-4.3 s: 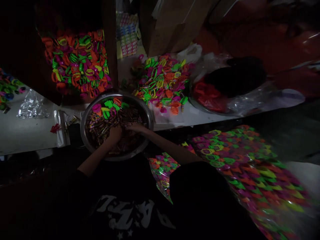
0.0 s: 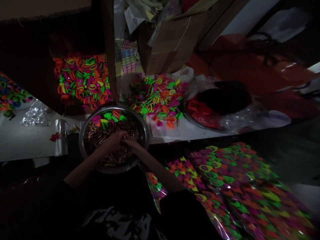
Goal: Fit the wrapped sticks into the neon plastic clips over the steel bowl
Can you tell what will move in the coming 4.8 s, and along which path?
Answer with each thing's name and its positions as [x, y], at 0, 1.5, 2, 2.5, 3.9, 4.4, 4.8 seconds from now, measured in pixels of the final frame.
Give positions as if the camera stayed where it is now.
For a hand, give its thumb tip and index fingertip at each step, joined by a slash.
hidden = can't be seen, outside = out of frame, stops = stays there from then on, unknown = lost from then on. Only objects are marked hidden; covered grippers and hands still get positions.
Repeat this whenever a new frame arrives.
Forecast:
pink plastic clip: [96, 120] [96, 120] [96, 120] [96, 120] [96, 120] [111, 137] [113, 144]
handful of wrapped sticks: hidden [128, 136] [123, 140] [122, 141] [150, 129] [130, 139] [128, 143]
left hand: [124, 146]/[128, 134] [117, 140]/[116, 137] [115, 142]/[114, 141] [115, 142]/[117, 138] [94, 124]/[95, 120] [115, 141]/[114, 139] [115, 147]/[116, 140]
right hand: [119, 141]/[118, 139] [129, 143]/[122, 133] [123, 143]/[118, 139] [121, 144]/[118, 142] [146, 132]/[145, 127] [128, 144]/[123, 137] [133, 150]/[122, 143]

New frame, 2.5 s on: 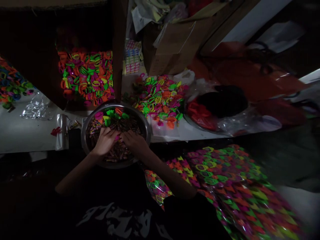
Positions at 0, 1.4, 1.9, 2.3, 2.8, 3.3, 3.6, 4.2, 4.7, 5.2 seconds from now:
pink plastic clip: [99, 116] [99, 116] [115, 132] [117, 139] [117, 142] [118, 144] [120, 144] [120, 143] hidden hidden
handful of wrapped sticks: [125, 137] [152, 127] [134, 135] [132, 139] [130, 141] [131, 141] [132, 143] [132, 142] [130, 144] [166, 124]
left hand: [118, 138]/[120, 134] [97, 120]/[97, 116] [119, 136]/[118, 134] [119, 142]/[120, 136] [118, 144]/[119, 140] [121, 146]/[121, 143] [122, 145]/[122, 144] [123, 146]/[122, 144] [125, 150]/[124, 146] [100, 123]/[102, 120]
right hand: [124, 139]/[121, 138] [148, 129]/[148, 124] [131, 140]/[127, 133] [136, 145]/[126, 138] [135, 147]/[123, 142] [135, 147]/[125, 142] [136, 150]/[126, 143] [135, 150]/[127, 142] [135, 152]/[126, 146] [157, 122]/[159, 120]

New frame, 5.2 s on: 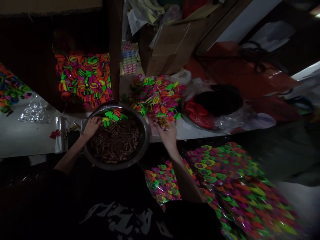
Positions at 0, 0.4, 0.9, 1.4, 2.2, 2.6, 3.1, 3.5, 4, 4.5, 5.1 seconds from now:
orange plastic clip: [102, 122] [104, 123] [107, 124] [113, 139] [116, 143] [118, 141] [134, 120] [146, 103] hidden hidden hidden
green plastic clip: hidden hidden hidden [107, 121] [107, 121] [107, 121] [107, 121] [107, 121] [115, 129] [119, 141] [118, 145]
handful of wrapped sticks: [164, 124] [140, 134] [132, 141] [135, 140] [130, 143] [128, 143] [126, 154] [164, 126] [136, 139] [132, 140] [130, 144]
left hand: [99, 125]/[101, 122] [99, 125]/[102, 122] [103, 124]/[106, 124] [119, 140]/[116, 142] [119, 142]/[120, 137] [116, 142]/[119, 141] [120, 157]/[118, 153] [108, 125]/[104, 125] [111, 132]/[111, 131] [120, 145]/[117, 143] [120, 145]/[116, 144]
right hand: [155, 122]/[157, 121] [133, 135]/[133, 131] [127, 144]/[125, 139] [129, 143]/[127, 136] [128, 148]/[121, 138] [128, 148]/[119, 142] [130, 156]/[123, 153] [153, 126]/[152, 125] [131, 141]/[131, 135] [127, 144]/[125, 137] [133, 149]/[123, 141]

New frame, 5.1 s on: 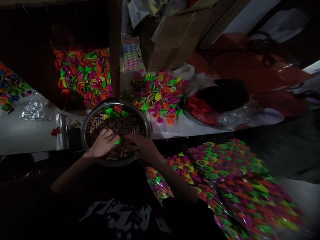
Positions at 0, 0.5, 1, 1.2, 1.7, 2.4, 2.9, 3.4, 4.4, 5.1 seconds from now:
green plastic clip: [118, 141] [117, 143] [117, 140] [117, 140] [116, 142] [140, 113] [156, 92] hidden hidden hidden
yellow plastic clip: [106, 117] [106, 117] [106, 117] [106, 117] [106, 117] [106, 117] [106, 117] [109, 123] [116, 141] [115, 141]
handful of wrapped sticks: [130, 141] [129, 142] [129, 142] [130, 141] [128, 143] [127, 152] [171, 120] [141, 128] [131, 142] [129, 141]
left hand: [120, 141]/[116, 141] [118, 142]/[117, 142] [118, 139]/[116, 140] [118, 139]/[117, 140] [116, 139]/[119, 137] [119, 152]/[119, 149] [108, 120]/[107, 113] [106, 121]/[104, 116] [118, 142]/[116, 140] [118, 141]/[117, 139]
right hand: [133, 146]/[123, 138] [132, 149]/[123, 139] [131, 148]/[123, 141] [132, 148]/[123, 138] [128, 147]/[124, 144] [128, 155]/[125, 155] [161, 120]/[162, 119] [135, 129]/[136, 127] [132, 146]/[122, 137] [130, 147]/[120, 138]

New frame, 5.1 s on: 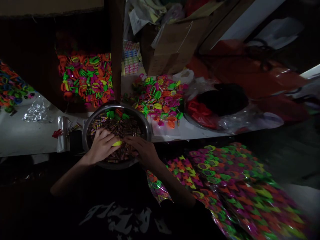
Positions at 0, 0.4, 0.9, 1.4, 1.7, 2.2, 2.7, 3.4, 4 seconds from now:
yellow plastic clip: [117, 143] [116, 147] [141, 123] [158, 107] stops
green plastic clip: hidden hidden [111, 114] [111, 114] [111, 114] [122, 135] [121, 139] [121, 143] [121, 145]
handful of wrapped sticks: [130, 144] [128, 147] [129, 154] [165, 127] [150, 134] [138, 139] [138, 143] [138, 144] [137, 146]
left hand: [120, 144]/[118, 141] [119, 146]/[123, 142] [123, 157]/[122, 153] [108, 117]/[110, 112] [109, 118]/[109, 115] [122, 138]/[121, 136] [123, 142]/[122, 137] [126, 144]/[124, 142] [127, 147]/[124, 144]
right hand: [132, 150]/[121, 141] [129, 152]/[120, 145] [135, 157]/[125, 155] [156, 125]/[157, 120] [142, 135]/[142, 131] [133, 140]/[129, 135] [138, 145]/[130, 139] [136, 146]/[129, 141] [136, 149]/[129, 142]

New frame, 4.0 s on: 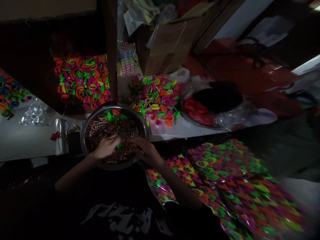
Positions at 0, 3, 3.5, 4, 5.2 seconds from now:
green plastic clip: [110, 117] [110, 117] [110, 117] [110, 117] [115, 138]

